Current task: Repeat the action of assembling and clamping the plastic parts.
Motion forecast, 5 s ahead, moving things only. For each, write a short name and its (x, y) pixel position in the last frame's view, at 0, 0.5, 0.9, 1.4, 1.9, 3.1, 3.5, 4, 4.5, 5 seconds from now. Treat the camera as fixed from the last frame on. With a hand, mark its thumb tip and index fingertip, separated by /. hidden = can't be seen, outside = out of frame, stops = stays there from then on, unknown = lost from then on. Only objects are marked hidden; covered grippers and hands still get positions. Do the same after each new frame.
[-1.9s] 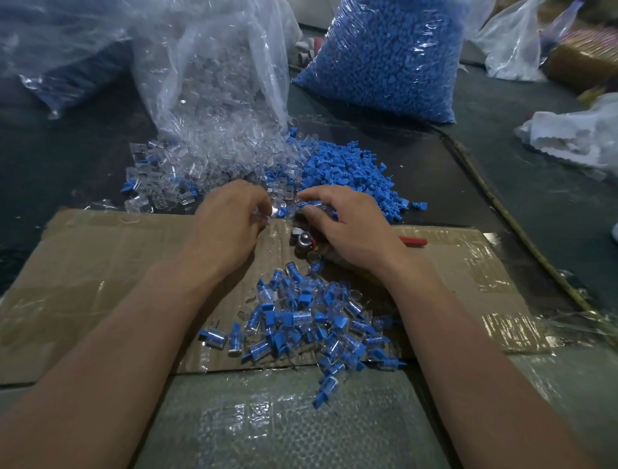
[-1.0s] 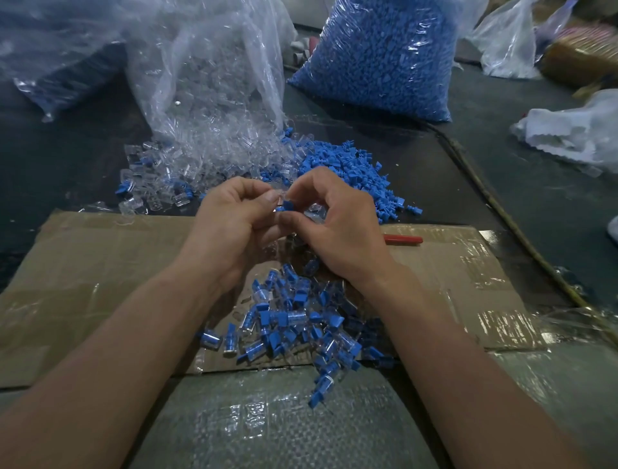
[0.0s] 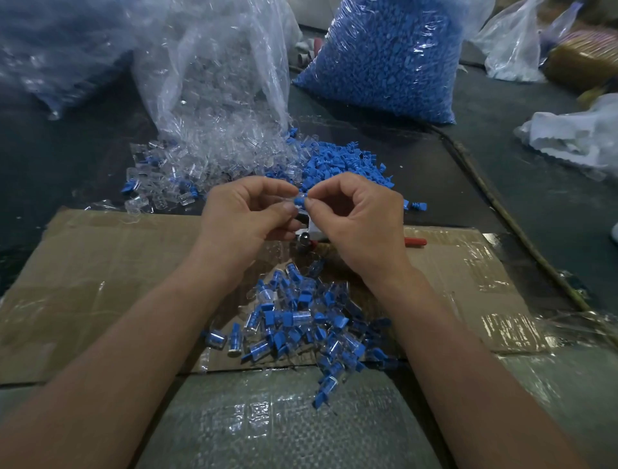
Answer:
metal pliers with wrapped handle: (311, 238) (311, 238) (311, 238) (311, 238) (311, 238) (331, 230) (345, 189) (321, 201) (320, 205) (319, 208)
clear plastic housing: (291, 201) (293, 200) (293, 203) (297, 209) (296, 210) (286, 200) (284, 194) stops
blue plastic insert: (300, 200) (300, 199) (299, 203) (305, 209) (302, 210) (286, 193) (282, 188) (280, 183) (280, 185) (279, 188)
left hand: (294, 208)/(301, 192) (300, 208)/(303, 194) (297, 209)/(294, 201) (296, 214)/(299, 206) (301, 220)/(297, 212) (284, 201)/(281, 195) (284, 198)/(279, 190) (282, 190)/(282, 184) (283, 191)/(282, 186) (281, 195)/(281, 189)
right hand: (305, 197)/(304, 196) (291, 204)/(297, 187) (292, 220)/(291, 177) (298, 217)/(298, 183) (296, 221)/(295, 189) (346, 245)/(348, 236) (338, 207)/(353, 204) (313, 219)/(336, 211) (309, 225)/(327, 215) (310, 226)/(333, 226)

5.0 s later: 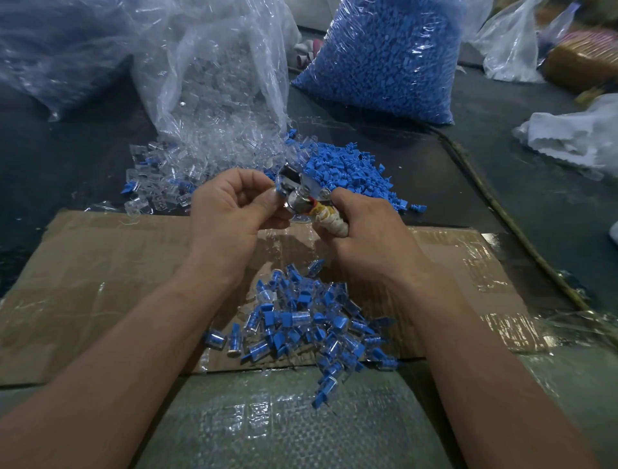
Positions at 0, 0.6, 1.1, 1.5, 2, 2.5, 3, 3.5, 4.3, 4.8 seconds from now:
metal pliers with wrapped handle: (318, 208) (315, 207) (333, 220) (328, 240) (329, 243) (329, 244) (323, 247) stops
clear plastic housing: (281, 191) (280, 191) (310, 258) hidden hidden hidden hidden hidden hidden hidden
blue plastic insert: (278, 189) (277, 187) (311, 263) hidden hidden hidden hidden hidden hidden hidden
clear plastic housing: hidden hidden hidden hidden hidden (274, 222) (285, 212) (298, 208) stops
blue plastic insert: hidden hidden hidden hidden hidden hidden hidden (307, 211) (334, 200) (319, 200)
left hand: (280, 195)/(281, 189) (279, 192)/(279, 186) (309, 261)/(315, 255) (294, 216)/(295, 214) (290, 224)/(297, 195) (272, 215)/(278, 209) (278, 214)/(284, 213) (308, 217)/(298, 208) (303, 207)/(299, 206) (292, 201)/(293, 198)
right hand: (309, 226)/(332, 226) (309, 223)/(322, 216) (324, 249)/(338, 218) (327, 273)/(329, 217) (327, 254)/(331, 224) (327, 251)/(331, 226) (324, 215)/(325, 195) (298, 216)/(298, 210) (330, 199)/(331, 196) (316, 199)/(312, 186)

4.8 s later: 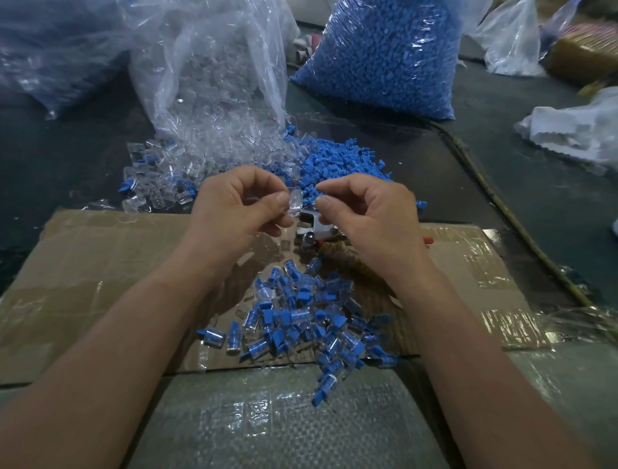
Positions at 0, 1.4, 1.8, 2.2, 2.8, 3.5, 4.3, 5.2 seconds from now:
metal pliers with wrapped handle: (324, 242) (324, 242) (324, 242) (324, 242) (324, 242) (330, 239) (328, 195) (317, 202)
clear plastic housing: (295, 201) (296, 201) (294, 207) (296, 207) (293, 206) (292, 199) (284, 183) (281, 186)
blue plastic insert: (318, 196) (303, 199) (301, 207) (304, 205) (299, 204) (291, 193) (281, 180) (278, 182)
left hand: (290, 198)/(291, 195) (305, 209)/(301, 195) (300, 213)/(297, 207) (296, 218)/(298, 205) (298, 212)/(298, 209) (287, 204)/(285, 198) (281, 190)/(279, 183) (283, 188)/(281, 185)
right hand: (314, 196)/(310, 183) (299, 205)/(301, 168) (295, 219)/(293, 179) (302, 213)/(304, 173) (313, 217)/(314, 180) (347, 263)/(342, 229) (339, 225)/(342, 207) (323, 230)/(335, 225)

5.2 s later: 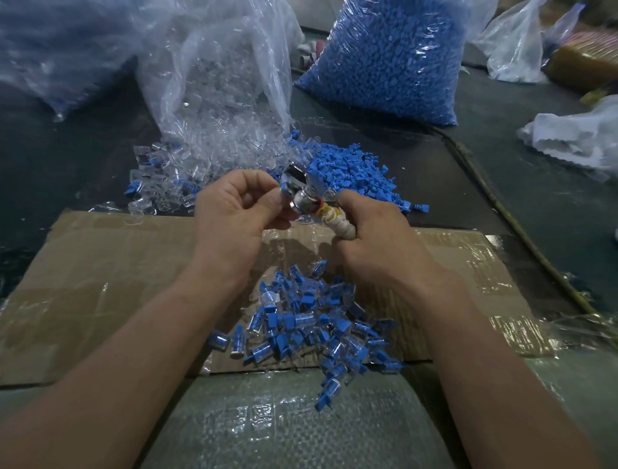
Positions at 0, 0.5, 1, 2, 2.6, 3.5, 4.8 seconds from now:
metal pliers with wrapped handle: (323, 207) (320, 207) (331, 216) (324, 245) stops
clear plastic housing: (287, 191) (284, 190) (304, 218) hidden hidden hidden hidden
blue plastic insert: (284, 187) (282, 187) (308, 223) hidden hidden hidden hidden
clear plastic housing: hidden hidden hidden hidden hidden (274, 217) (288, 224)
blue plastic insert: hidden hidden hidden hidden hidden (328, 196) (294, 220)
left hand: (289, 193)/(287, 190) (287, 193)/(285, 190) (304, 221)/(310, 214) (293, 215)/(300, 211) (292, 196)/(301, 179) (275, 233)/(280, 212) (292, 231)/(292, 219)
right hand: (328, 234)/(339, 230) (329, 236)/(330, 221) (322, 248)/(338, 216) (331, 236)/(335, 237) (328, 212)/(328, 196) (321, 198)/(321, 198) (287, 224)/(290, 223)

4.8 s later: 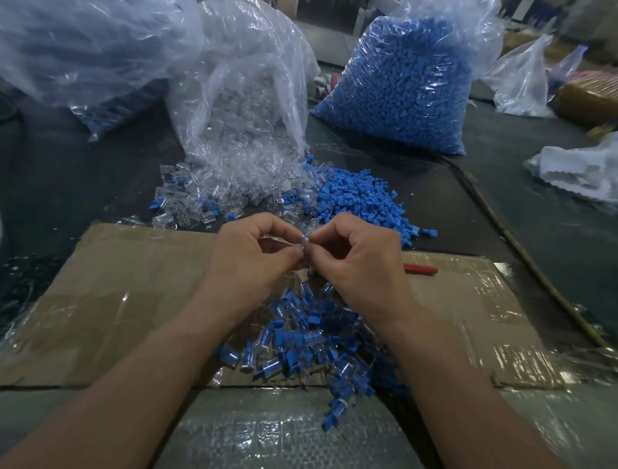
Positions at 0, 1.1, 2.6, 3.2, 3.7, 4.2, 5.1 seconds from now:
metal pliers with wrapped handle: (413, 269) (413, 269) (413, 269) (413, 269) (338, 267) (345, 254) (327, 237)
clear plastic housing: (301, 244) (301, 238) (302, 241) (295, 243) (293, 239) (294, 239) (291, 223)
blue plastic insert: (307, 240) (309, 237) (309, 241) (297, 237) (294, 233) (293, 233) (289, 218)
left hand: (304, 250)/(305, 239) (297, 245)/(308, 243) (305, 252)/(303, 241) (294, 247)/(292, 240) (290, 242)/(288, 236) (291, 245)/(289, 236) (293, 230)/(291, 220)
right hand: (300, 243)/(303, 242) (305, 246)/(304, 212) (310, 243)/(304, 223) (331, 236)/(333, 216) (355, 305)/(351, 249) (367, 265)/(361, 257) (321, 255)/(334, 243)

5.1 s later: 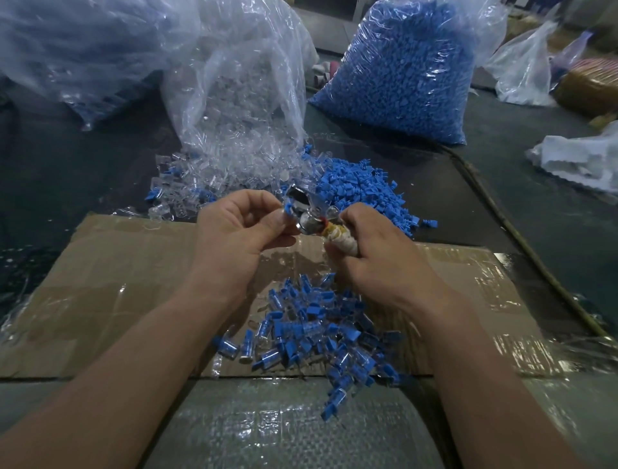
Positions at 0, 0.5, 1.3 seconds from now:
metal pliers with wrapped handle: (326, 226) (323, 229) (340, 246)
clear plastic housing: (290, 213) (287, 212) (298, 270)
blue plastic insert: (288, 208) (285, 209) (301, 276)
left hand: (292, 219)/(289, 210) (289, 216)/(290, 210) (298, 272)/(298, 265)
right hand: (321, 245)/(334, 233) (322, 245)/(329, 240) (333, 273)/(345, 241)

